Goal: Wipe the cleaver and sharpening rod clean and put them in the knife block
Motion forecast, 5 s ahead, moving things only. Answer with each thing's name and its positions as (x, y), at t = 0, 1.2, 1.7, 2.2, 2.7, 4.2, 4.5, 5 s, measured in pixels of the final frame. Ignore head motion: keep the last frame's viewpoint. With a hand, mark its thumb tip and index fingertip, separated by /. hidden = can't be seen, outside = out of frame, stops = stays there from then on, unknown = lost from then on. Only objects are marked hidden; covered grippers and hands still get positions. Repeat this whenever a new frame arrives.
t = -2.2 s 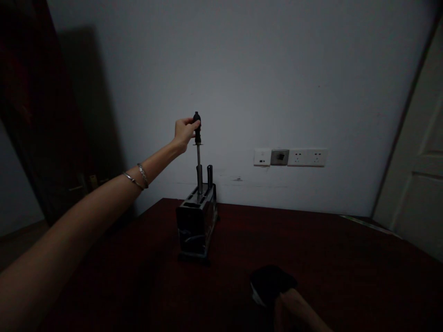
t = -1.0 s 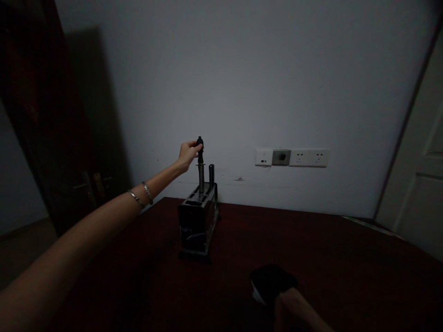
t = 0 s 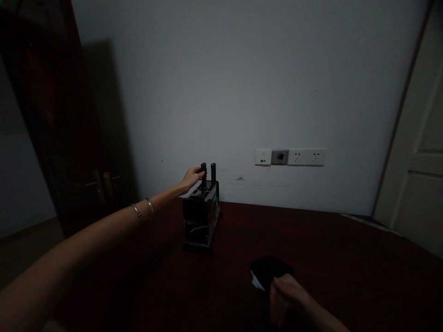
black cloth with white edge: (271, 275) (271, 275) (271, 275) (271, 275) (269, 271) (281, 267) (354, 315) outside
left hand: (207, 173)/(208, 173) (210, 177)/(209, 175) (207, 173)/(201, 164) (261, 191)/(266, 188) (276, 250)/(272, 244) (278, 227)/(277, 222) (260, 236)/(261, 231) (259, 243)/(260, 239)
right hand: (270, 275)/(271, 308) (270, 276)/(270, 309) (269, 276)/(270, 310) (270, 282)/(280, 313) (299, 251)/(301, 263) (288, 253)/(288, 254) (347, 277)/(347, 276) (360, 315)/(342, 287)

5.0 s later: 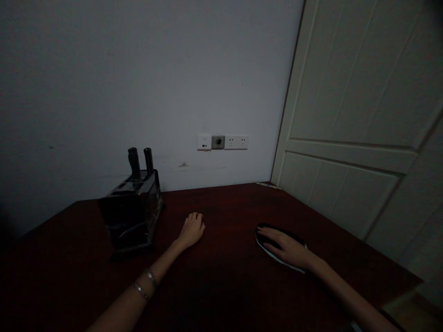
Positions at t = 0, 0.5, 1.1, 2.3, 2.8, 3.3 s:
black cloth with white edge: (282, 248) (293, 250) (271, 232) stops
black knife block with knives: (132, 212) (132, 212) (132, 212) (127, 219) stops
left hand: (203, 224)/(204, 220) (203, 226)/(203, 220) (203, 238)/(210, 225) (120, 181)/(132, 194) (124, 186)/(132, 193) (126, 186)/(128, 193)
right hand: (266, 245)/(257, 232) (270, 242)/(272, 227) (247, 212)/(250, 195) unknown

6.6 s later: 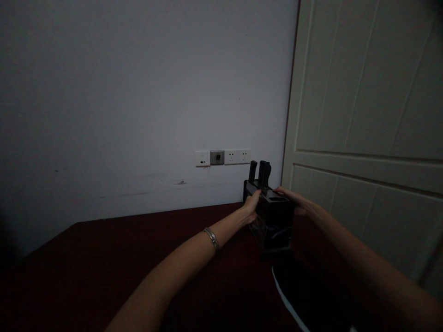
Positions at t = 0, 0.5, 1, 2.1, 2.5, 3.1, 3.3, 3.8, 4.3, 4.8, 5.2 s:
right hand: (273, 193)/(273, 199) (276, 192)/(274, 198) (259, 179)/(254, 178) (211, 243)/(214, 234) stops

